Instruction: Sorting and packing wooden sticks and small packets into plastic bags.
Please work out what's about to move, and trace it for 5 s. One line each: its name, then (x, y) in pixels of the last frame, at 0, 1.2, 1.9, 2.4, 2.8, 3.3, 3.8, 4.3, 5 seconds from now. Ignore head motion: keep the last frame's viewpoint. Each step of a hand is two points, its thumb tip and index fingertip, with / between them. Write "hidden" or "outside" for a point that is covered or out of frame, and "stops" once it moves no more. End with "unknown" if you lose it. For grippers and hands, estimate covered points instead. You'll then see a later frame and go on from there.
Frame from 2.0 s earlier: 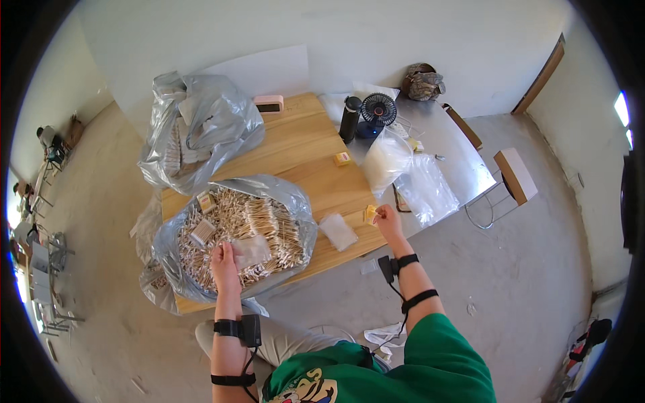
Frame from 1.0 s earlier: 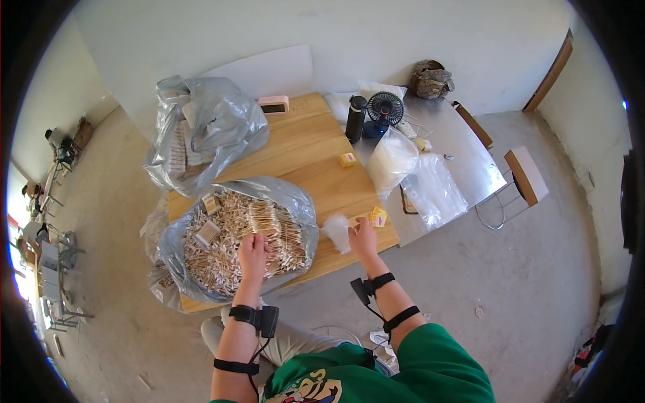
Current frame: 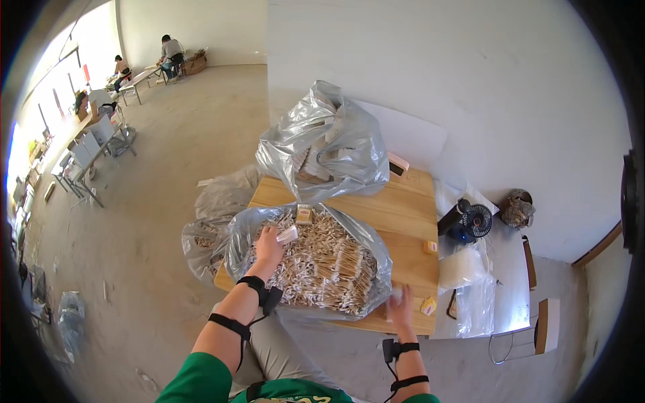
small clear swab packet: (287, 235) (340, 281) (339, 282) (342, 279) (343, 271) (330, 265) (328, 263) (326, 271) (301, 260)
bunch of wooden cotton swabs: hidden hidden hidden hidden hidden hidden hidden (335, 272) (339, 257)
left hand: (280, 244)/(279, 233) (335, 279)/(334, 283) (338, 286)/(334, 286) (338, 281)/(333, 282) (327, 268)/(320, 266) (328, 269)/(322, 266) (316, 258)/(310, 257) (318, 263)/(315, 264) (286, 251)/(285, 251)
right hand: (388, 299)/(396, 287) (357, 278)/(364, 267) (341, 288)/(346, 280) (348, 279)/(354, 269) (356, 276)/(356, 271) (337, 267)/(337, 262) (347, 261)/(343, 260) (342, 261)/(338, 267) (348, 253)/(351, 256)

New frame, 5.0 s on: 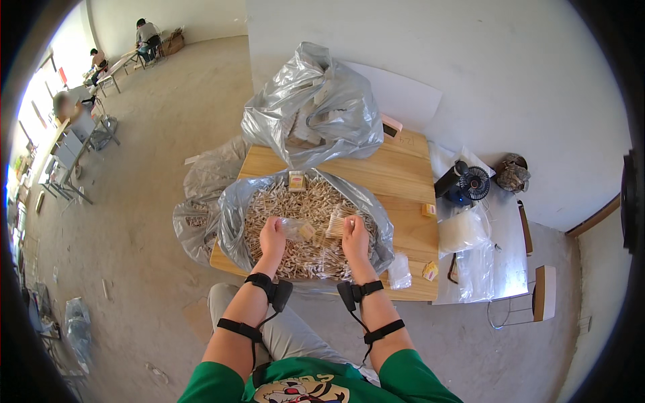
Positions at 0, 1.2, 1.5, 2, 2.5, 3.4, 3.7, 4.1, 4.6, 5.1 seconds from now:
small clear swab packet: (297, 230) (285, 231) (314, 246) (365, 282) (395, 267) (399, 271) stops
small clear swab packet: (297, 181) (297, 181) (297, 181) (297, 181) (297, 181) (297, 181) (297, 181) (297, 181) (295, 182) (331, 211)
yellow paper label: (307, 232) (430, 268) (430, 269) (435, 271) (435, 271) hidden hidden hidden hidden hidden
left hand: (281, 222)/(280, 221) (266, 223)/(267, 227) (299, 233)/(301, 236) (366, 278)/(366, 277) (334, 256)/(341, 237) (287, 243)/(290, 226) (289, 241)/(289, 223) (305, 243)/(300, 223) (311, 243)/(305, 224) (311, 244)/(307, 225)
right hand: (346, 219)/(349, 222) (427, 264)/(429, 262) (431, 271)/(434, 269) (375, 294)/(378, 284) (408, 269)/(416, 262) (327, 231)/(326, 215) (350, 226)/(354, 210) (328, 220)/(329, 213) (291, 193)/(290, 186) (335, 214)/(340, 203)

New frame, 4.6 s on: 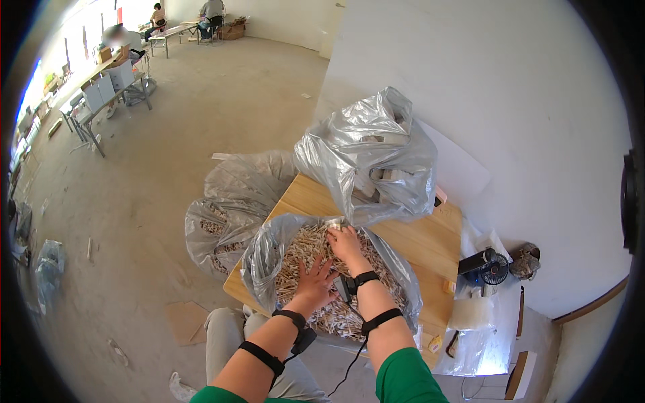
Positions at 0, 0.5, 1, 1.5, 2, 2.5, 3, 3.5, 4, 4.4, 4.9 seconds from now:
small clear swab packet: (336, 227) (368, 270) (367, 295) (353, 321) (354, 325) (358, 325) (361, 316) (359, 300) (360, 303) (359, 288) (344, 289)
bunch of wooden cotton swabs: hidden hidden hidden hidden hidden hidden hidden hidden (362, 312) (372, 300) (366, 295)
left hand: (336, 294)/(335, 273) (336, 296)/(336, 275) (363, 294)/(364, 280) (353, 304)/(349, 312) (350, 313)/(351, 319) (355, 321)/(349, 321) (356, 321)/(349, 317) (351, 304)/(344, 301) (358, 294)/(351, 293) (357, 283)/(353, 288) (331, 276)/(332, 281)
right hand: (328, 237)/(328, 229) (370, 274)/(378, 264) (374, 298)/(377, 293) (358, 327)/(365, 319) (362, 329)/(363, 327) (363, 323)/(367, 319) (370, 318)/(372, 312) (372, 303)/(374, 294) (369, 288)/(369, 289) (381, 289)/(372, 287) (378, 285)/(373, 289)

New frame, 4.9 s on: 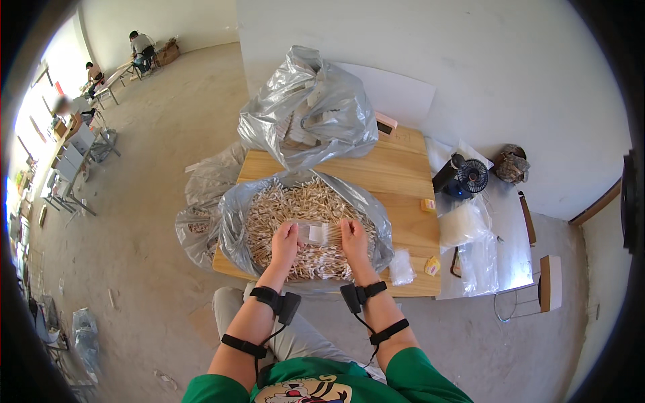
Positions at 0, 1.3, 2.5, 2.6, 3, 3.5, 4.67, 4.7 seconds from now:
small clear swab packet: (312, 234) (287, 227) (367, 275) (371, 283) (396, 264) hidden hidden hidden
yellow paper label: (316, 234) (338, 243) (434, 266) (434, 266) (434, 266) (434, 266) hidden hidden
bunch of wooden cotton swabs: (336, 234) (349, 224) hidden hidden hidden hidden hidden hidden
left hand: (297, 226)/(300, 230) (270, 222)/(269, 226) (352, 260)/(351, 262) (366, 270)/(366, 270) (298, 239)/(296, 228) (286, 236)/(276, 217) (297, 230)/(284, 214) (298, 230)/(285, 214)
right hand: (344, 220)/(343, 226) (335, 243)/(335, 238) (391, 281)/(394, 274) (383, 286)/(388, 277) (406, 269)/(414, 264) (382, 271)/(387, 253) (302, 145)/(303, 143) (300, 146)/(301, 145)

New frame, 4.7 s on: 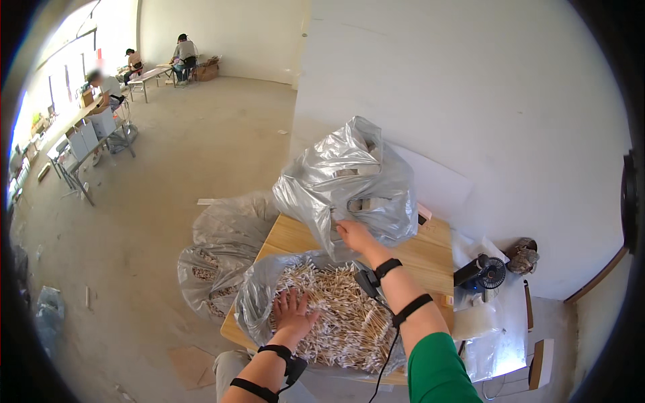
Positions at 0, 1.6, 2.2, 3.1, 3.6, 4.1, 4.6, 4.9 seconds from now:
large clear bag of swab packets: hidden hidden (376, 214) (363, 310) (344, 337) stops
right hand: (338, 227)/(338, 225) (386, 227)/(386, 222) (371, 227)/(371, 225) (417, 287)/(421, 300) (359, 336)/(369, 341) (355, 344)/(362, 338) (357, 334)/(360, 323) (358, 334)/(362, 323)

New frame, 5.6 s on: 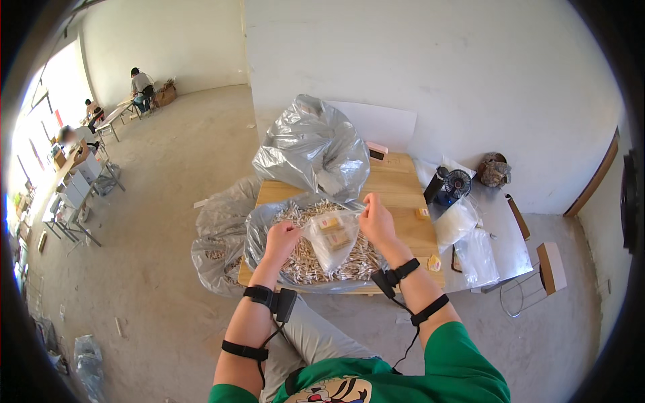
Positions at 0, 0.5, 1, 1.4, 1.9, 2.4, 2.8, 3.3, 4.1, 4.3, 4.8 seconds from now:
large clear bag of swab packets: (332, 238) (327, 240) (317, 232) (335, 223) (322, 203) (321, 211) (329, 214) (326, 208) (325, 202) (325, 212) (331, 206)
left hand: (298, 228)/(296, 233) (320, 219)/(307, 218) (278, 219)/(291, 218) (282, 217)/(291, 215) (272, 241)/(276, 240) (296, 204)/(294, 196) (316, 197)/(313, 190) (298, 176)/(295, 178) (291, 163)/(291, 166) (297, 163)/(298, 167) (290, 219)/(284, 215)
right hand: (363, 212)/(368, 199) (337, 224)/(338, 215) (360, 233)/(355, 234) (372, 219)/(362, 216) (336, 188)/(346, 170) (329, 212)/(333, 189) (345, 219)/(349, 201) (358, 191)/(360, 189) (340, 166)/(347, 162) (318, 191)/(326, 185) (340, 164)/(339, 165)

